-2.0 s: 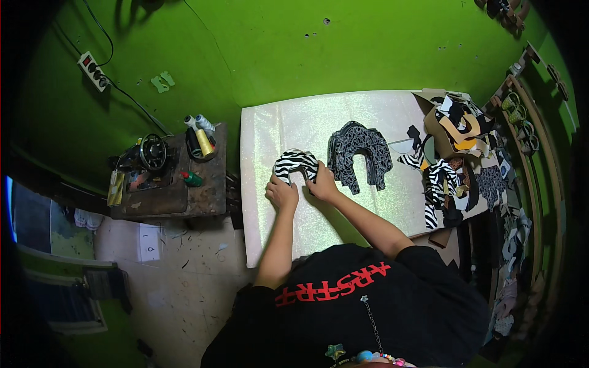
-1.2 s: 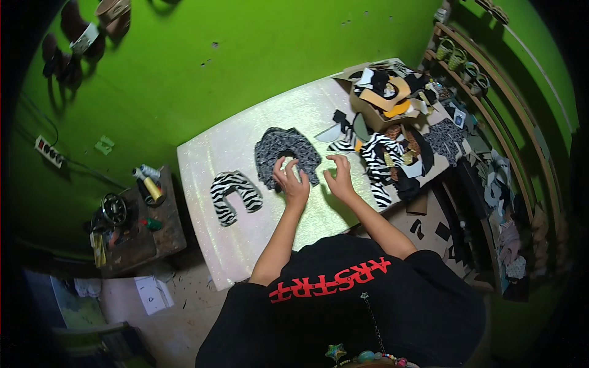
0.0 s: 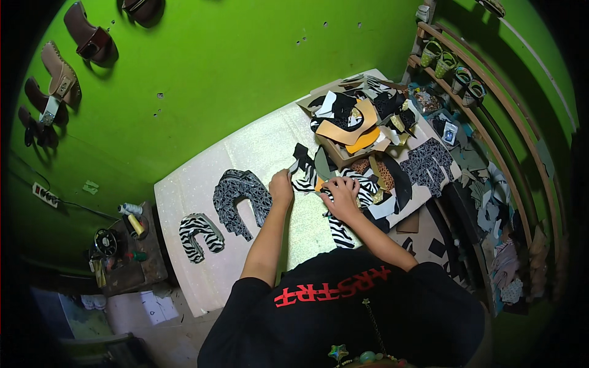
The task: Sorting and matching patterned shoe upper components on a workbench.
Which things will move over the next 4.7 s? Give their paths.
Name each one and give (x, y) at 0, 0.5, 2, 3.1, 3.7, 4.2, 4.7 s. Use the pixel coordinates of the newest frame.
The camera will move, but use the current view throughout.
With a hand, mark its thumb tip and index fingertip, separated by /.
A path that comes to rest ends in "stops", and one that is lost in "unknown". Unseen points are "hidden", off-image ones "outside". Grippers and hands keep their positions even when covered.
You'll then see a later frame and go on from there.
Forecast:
zebra-print shoe upper: (305, 179) (298, 193) (200, 222) (198, 222) stops
left hand: (290, 175)/(287, 171) (289, 192)/(289, 190) (192, 229)/(191, 229) (200, 235)/(185, 229) (202, 233)/(183, 228) (239, 228)/(221, 216) (303, 207)/(300, 203)
right hand: (322, 197)/(325, 188) (307, 198)/(311, 181) (208, 218)/(211, 215) (210, 225)/(213, 214) (217, 229)/(218, 215) (280, 216)/(278, 213) (354, 191)/(352, 189)

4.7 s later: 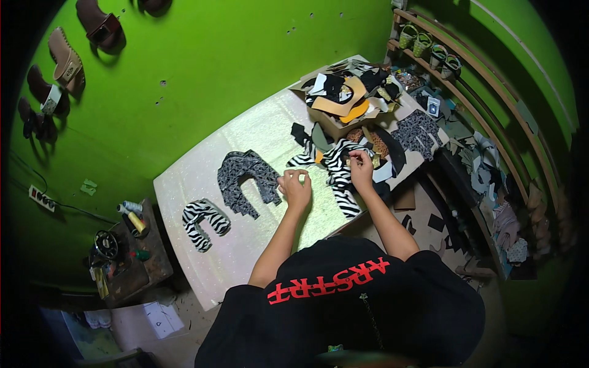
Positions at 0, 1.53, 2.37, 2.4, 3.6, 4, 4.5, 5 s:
zebra-print shoe upper: (340, 153) (281, 163) (199, 209) stops
left hand: (306, 179)/(304, 175) (282, 184)/(280, 177) (202, 239)/(198, 234) (201, 238)/(197, 234) (211, 235)/(199, 222) (227, 228)/(217, 217) (297, 203)/(296, 189) (309, 181)/(303, 166)
right hand: (353, 159)/(351, 156) (294, 166)/(300, 152) (217, 214)/(217, 206) (216, 213)/(216, 206) (222, 230)/(215, 214) (250, 220)/(244, 212) (309, 187)/(309, 176) (324, 183)/(327, 164)

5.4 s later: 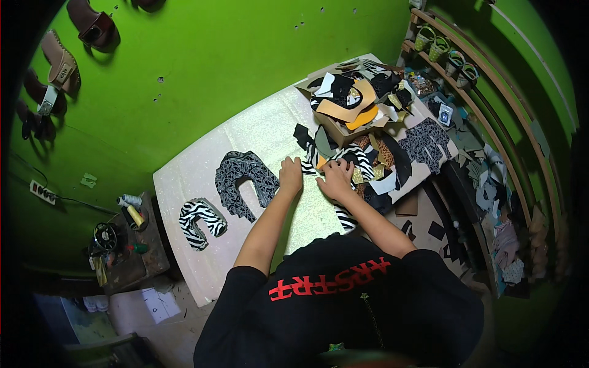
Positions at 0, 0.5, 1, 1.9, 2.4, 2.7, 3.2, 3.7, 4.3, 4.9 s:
zebra-print shoe upper: (309, 164) (307, 169) (262, 200) (195, 208) stops
zebra-print shoe upper: (351, 155) (351, 155) (351, 155) (351, 155) (351, 155) (351, 155) (351, 155) (351, 155) (351, 155) (346, 167)
left hand: (296, 173)/(296, 164) (298, 175)/(296, 171) (255, 210)/(253, 205) (190, 220)/(188, 220) (193, 219)/(191, 220) (193, 219)/(191, 218) (196, 226)/(190, 221) (229, 219)/(230, 218) (290, 198)/(292, 196) (330, 183)/(331, 180)
right hand: (319, 181)/(324, 171) (315, 181)/(314, 166) (272, 202)/(273, 193) (201, 208)/(204, 203) (205, 205)/(209, 201) (206, 205)/(212, 203) (219, 213)/(219, 211) (253, 205)/(251, 204) (322, 183)/(321, 182) (344, 179)/(350, 175)

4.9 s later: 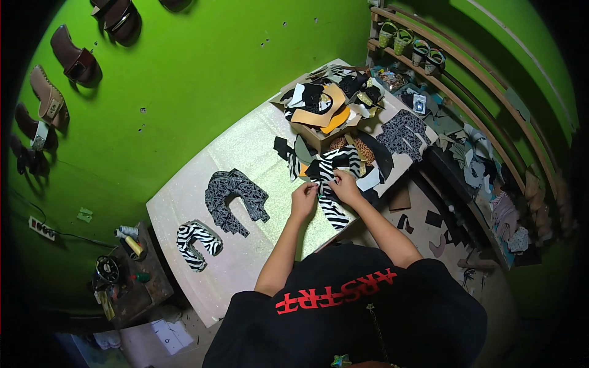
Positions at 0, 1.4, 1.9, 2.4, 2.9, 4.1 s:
stack of zebra-print shoe uppers: (195, 234) (195, 234) (193, 232) (192, 226) stops
zebra-print shoe upper: (329, 170) (224, 264) stops
left hand: (315, 188)/(316, 185) (228, 282)/(227, 280) (207, 266)/(206, 265) (206, 257)/(205, 256) (219, 265)/(203, 261) (202, 258)/(200, 255)
right hand: (329, 182)/(335, 177) (244, 257)/(246, 252) (226, 242)/(236, 231) (223, 235)/(222, 233) (229, 243)/(230, 227) (221, 235)/(227, 222)

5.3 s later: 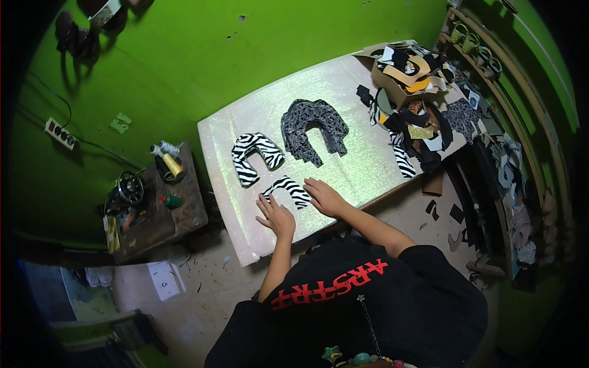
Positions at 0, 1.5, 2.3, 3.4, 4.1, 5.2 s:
zebra-print shoe upper: (374, 112) (370, 113) (327, 153) (274, 186) stops
left hand: (282, 209)/(269, 197) (368, 127)/(361, 128) (324, 161)/(320, 159) (264, 198)/(263, 200) (277, 191)/(275, 191) (412, 144)/(413, 133)
right hand: (312, 201)/(306, 185) (384, 153)/(385, 135) (338, 161)/(335, 156) (285, 180)/(287, 174) (304, 176)/(303, 174) (436, 134)/(436, 133)

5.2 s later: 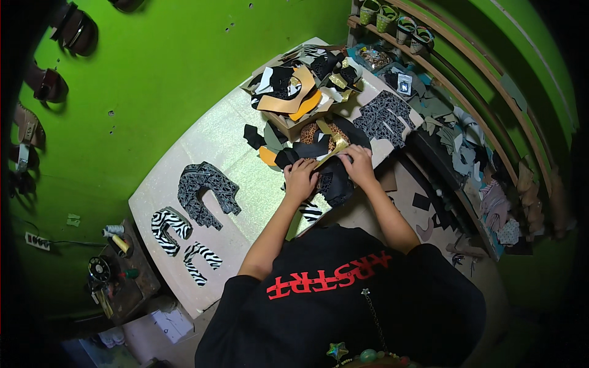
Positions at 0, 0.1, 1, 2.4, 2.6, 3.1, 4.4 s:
plain grey shoe upper: (342, 155) (330, 146) (274, 157) (243, 176) (230, 194) (190, 250) (203, 262)
gold glitter shoe upper: (329, 155) (325, 148) (313, 163) stops
left hand: (317, 175)/(316, 161) (315, 172)/(314, 160) (263, 155)/(265, 157) (220, 175)/(232, 172) (202, 199)/(218, 184) (181, 244)/(190, 242) (199, 271)/(203, 265)
right hand: (341, 157)/(343, 155) (343, 147)/(343, 146) (276, 96)/(276, 93) (270, 113)/(265, 115) (246, 173)/(244, 171) (192, 255)/(191, 244) (210, 254)/(213, 251)

